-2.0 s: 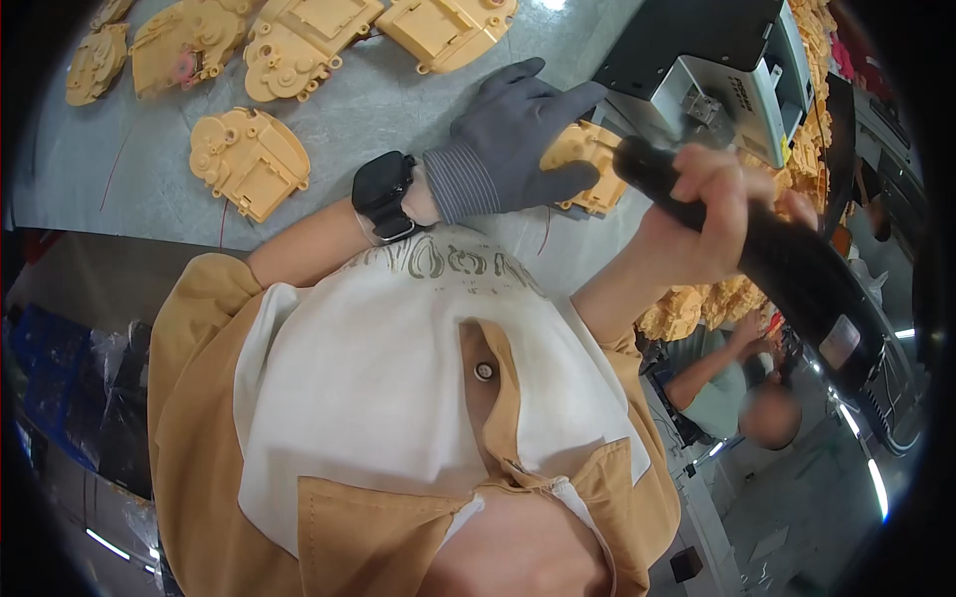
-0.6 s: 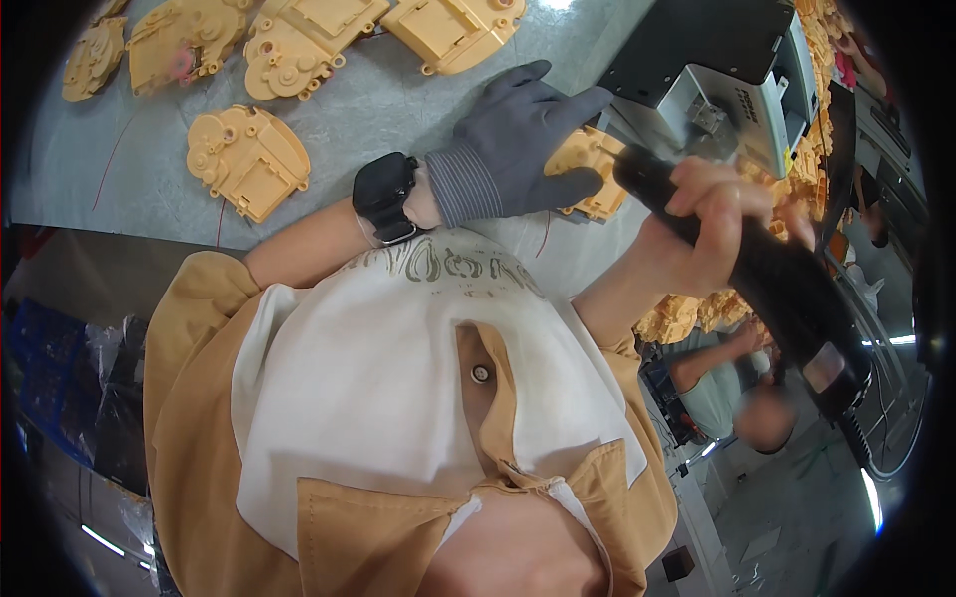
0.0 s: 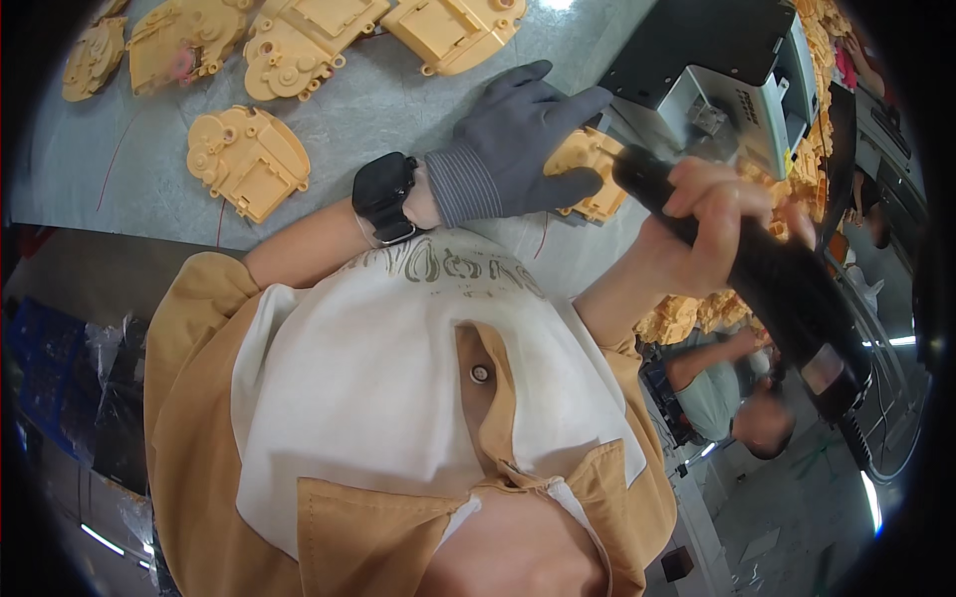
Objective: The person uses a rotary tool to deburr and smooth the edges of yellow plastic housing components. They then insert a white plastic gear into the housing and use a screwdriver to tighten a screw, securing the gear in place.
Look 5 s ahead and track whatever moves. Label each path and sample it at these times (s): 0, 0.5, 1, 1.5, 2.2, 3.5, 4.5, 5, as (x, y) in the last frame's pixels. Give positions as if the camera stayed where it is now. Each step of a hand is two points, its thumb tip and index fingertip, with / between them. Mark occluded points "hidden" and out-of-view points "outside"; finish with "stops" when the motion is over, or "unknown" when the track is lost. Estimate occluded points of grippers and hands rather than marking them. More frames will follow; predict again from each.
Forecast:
black electric screwdriver: (759, 266) (764, 321) (749, 353) (727, 358) (682, 361) (736, 376) (715, 361) (810, 260)
yellow plastic housing: (589, 173) (609, 178) (493, 241) hidden hidden hidden hidden hidden
yellow plastic housing: (248, 160) (248, 160) (248, 160) (248, 160) (525, 217) (561, 185) stops
left hand: (587, 176)/(610, 93) (590, 173)/(620, 90) (402, 233)/(374, 177) (174, 254)/(128, 235) (501, 239)/(574, 155) (527, 218)/(585, 152) stops
right hand: (728, 201)/(787, 205) (790, 327)/(820, 307) (772, 415)/(811, 347) (721, 334)/(774, 300) (688, 347)/(714, 334) (731, 343)/(780, 336) (677, 312)/(735, 315) (796, 208)/(830, 217)

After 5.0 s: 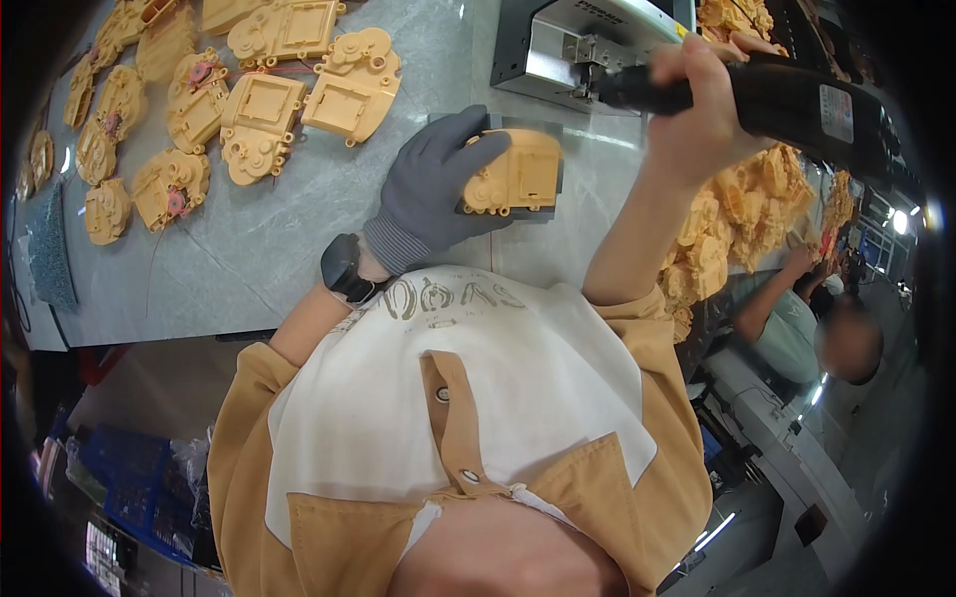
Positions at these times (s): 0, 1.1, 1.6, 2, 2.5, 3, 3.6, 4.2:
black electric screwdriver: (747, 99) (637, 271) (634, 262) (646, 267) (641, 266) (638, 268) (629, 263) (627, 267)
right hand: (687, 55)/(737, 42) (603, 265)/(671, 217) (600, 255)/(663, 204) (625, 256)/(685, 210) (616, 256)/(680, 207) (609, 253)/(673, 208) (601, 249)/(662, 201) (589, 249)/(660, 211)

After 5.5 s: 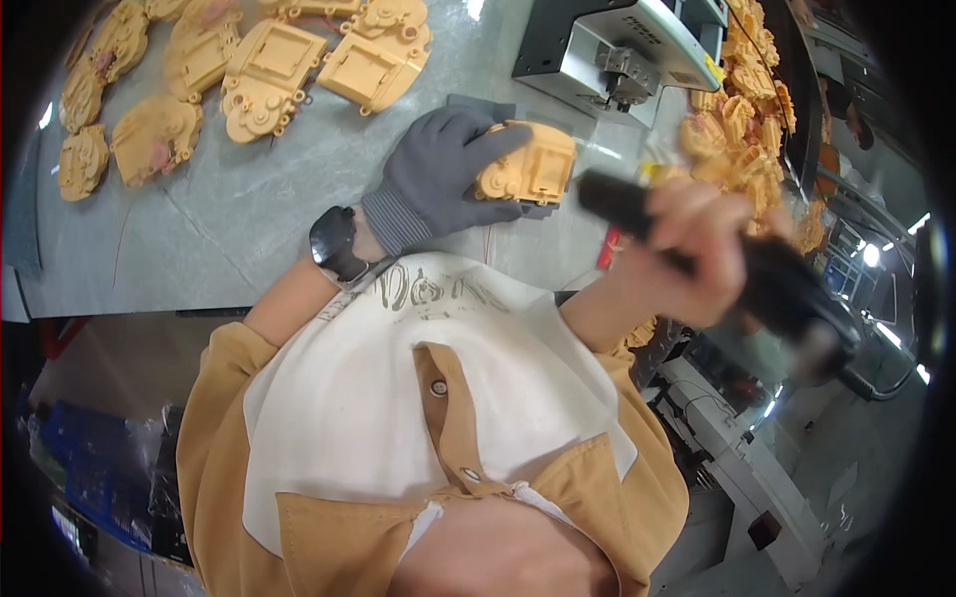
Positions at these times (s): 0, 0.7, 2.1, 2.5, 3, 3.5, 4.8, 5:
black electric screwdriver: (720, 257) (724, 245) (735, 306) (736, 308) (713, 290) (705, 298) (707, 312) (704, 311)
yellow plastic housing: (526, 164) (523, 164) (525, 166) (277, 262) hidden hidden hidden hidden
yellow plastic housing: (155, 139) (155, 139) (155, 139) (155, 139) (155, 139) (257, 177) (531, 223) (537, 201)
gray plastic holding jig: (505, 155) (505, 155) (505, 155) (505, 155) (505, 155) (505, 155) (505, 155) (548, 181)
left hand: (514, 205)/(529, 135) (511, 206)/(518, 116) (509, 172)/(502, 95) (215, 300)/(221, 211) (139, 265)/(74, 288) (227, 171)/(226, 127) (499, 265)/(543, 203) (497, 234)/(543, 176)
right hand: (717, 239)/(768, 218) (696, 214)/(754, 182) (767, 322)/(812, 297) (762, 311)/(790, 288) (736, 282)/(764, 253) (717, 292)/(742, 261) (721, 308)/(742, 283) (718, 306)/(741, 282)

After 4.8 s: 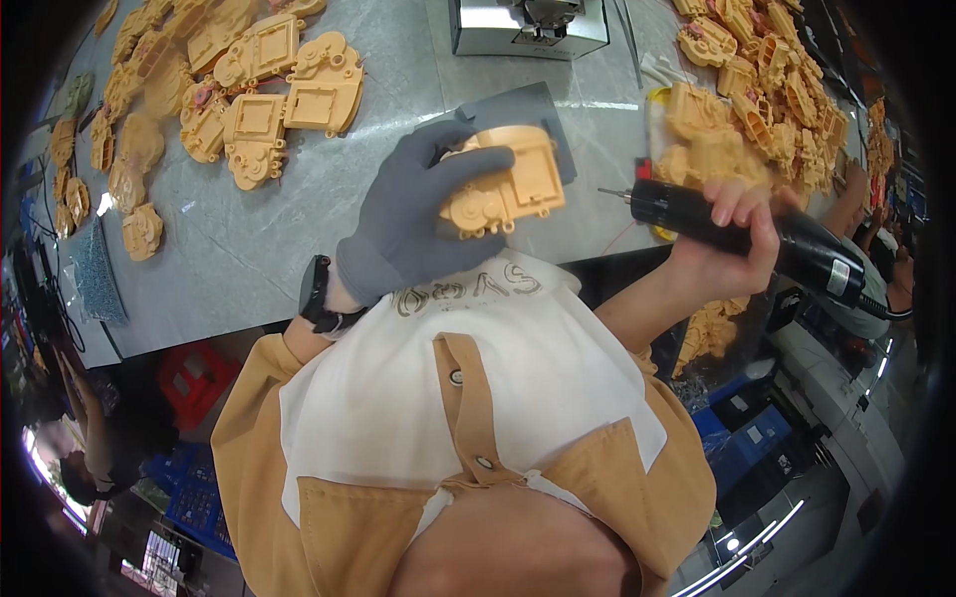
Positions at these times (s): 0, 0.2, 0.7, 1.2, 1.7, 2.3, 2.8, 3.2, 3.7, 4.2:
black electric screwdriver: (754, 233) (749, 232) (750, 239) (750, 246) (567, 147) (553, 126) (789, 169) outside (709, 103) (655, 202)
yellow plastic housing: (500, 182) (511, 159) (510, 148) (482, 128) (492, 130) (491, 133) (502, 134) (489, 138) stops
gray plastic holding jig: (523, 131) (521, 136) (522, 135) (503, 131) (498, 135) (498, 135) (511, 138) (489, 127) stops
left hand: (485, 234)/(501, 157) (488, 205)/(500, 132) (508, 188)/(519, 113) (477, 170)/(508, 88) (501, 165)/(523, 90) (492, 167)/(515, 88) (513, 131)/(521, 86) (498, 168)/(490, 98) (489, 167)/(481, 90) (491, 173)/(484, 93)
right hand: (767, 221)/(790, 184) (761, 219)/(786, 182) (762, 229)/(785, 187) (735, 221)/(761, 174) (538, 167)/(557, 137) (548, 146)/(567, 111) (764, 108)/(783, 83) outside (643, 44)/(696, 11) (605, 166)/(685, 111)

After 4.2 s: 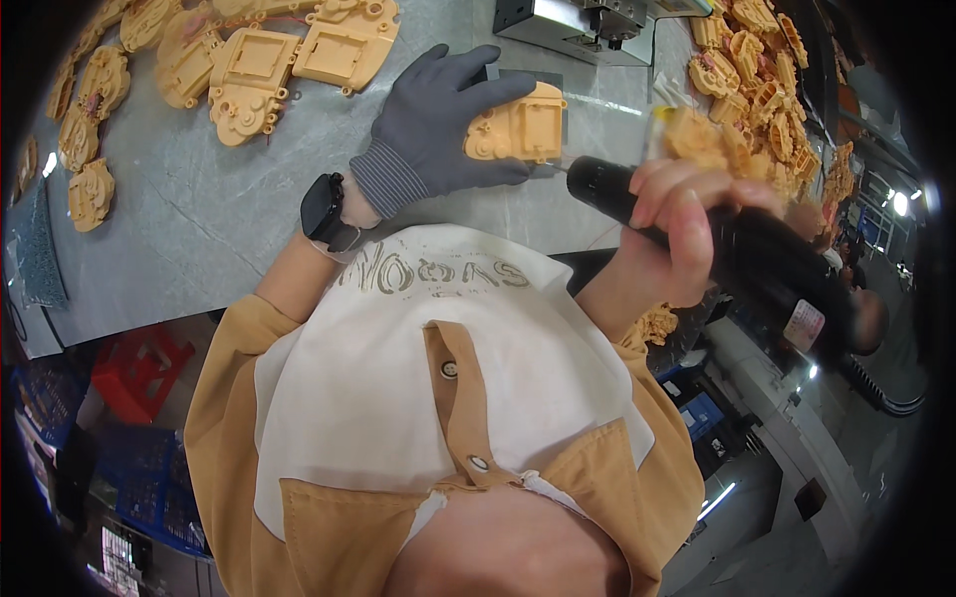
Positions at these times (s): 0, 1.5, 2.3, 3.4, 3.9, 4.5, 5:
black electric screwdriver: (724, 242) (771, 114) (693, 202) (761, 163) (728, 113) (699, 66) (753, 165)
yellow plastic housing: (514, 124) (532, 117) (532, 117) (533, 116) (531, 117) (530, 117) (546, 112)
left hand: (514, 162)/(532, 83) (511, 163)/(529, 78) (505, 156)/(525, 76) (502, 157)/(513, 57) (501, 159)/(505, 62) (524, 158)/(498, 79) (538, 116)/(508, 87)
right hand: (695, 205)/(759, 179) (708, 45)/(768, 38) (611, 155)/(684, 130) (727, 104)/(793, 90) (653, 52)/(732, 43) (607, 32)/(669, 12) (749, 135)/(796, 115)

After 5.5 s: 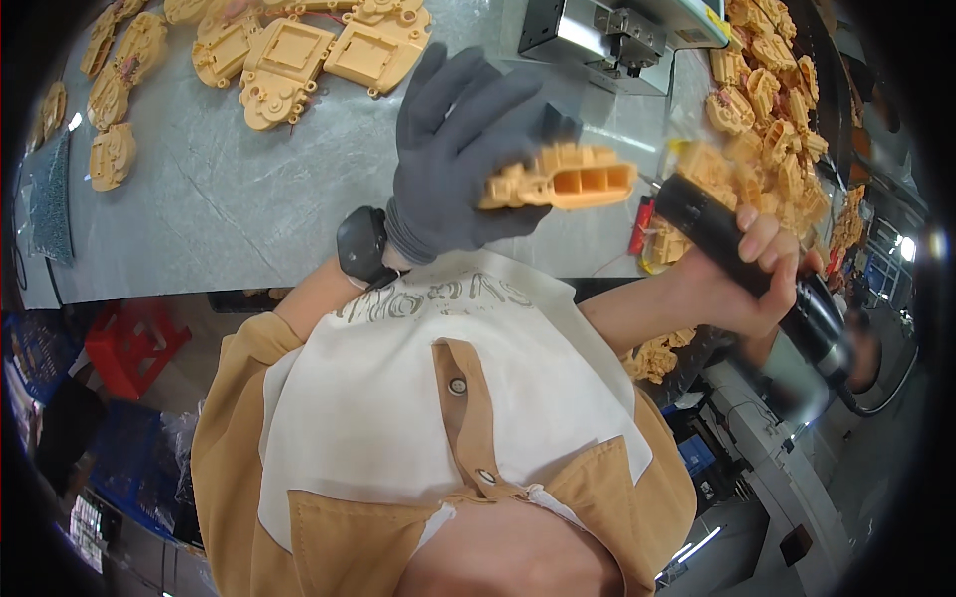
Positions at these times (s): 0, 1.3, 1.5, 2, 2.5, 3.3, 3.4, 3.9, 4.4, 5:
black electric screwdriver: (754, 269) (689, 375) (675, 422) (758, 359) (746, 222) (743, 275) (744, 268) (757, 313) (754, 296) (754, 298)
yellow plastic housing: (556, 179) (555, 191) (577, 215) (599, 183) (567, 234) (595, 232) (596, 224) (597, 252) (565, 249) (574, 262)
left hand: (543, 190)/(517, 148) (544, 202)/(521, 166) (563, 223)/(551, 181) (526, 216)/(562, 161) (545, 283)/(555, 195) (538, 275)/(576, 228) (529, 264)/(572, 211) (570, 287)/(585, 215) (564, 307)/(570, 222) (523, 272)/(543, 203)
right hand: (790, 273)/(820, 256) (699, 457)/(787, 452) (681, 507)/(746, 512) (812, 442)/(849, 410) (641, 231)/(693, 165) (611, 259)/(680, 184) (616, 255)/(681, 177) (606, 304)/(711, 216) (623, 297)/(711, 210) (637, 296)/(725, 222)

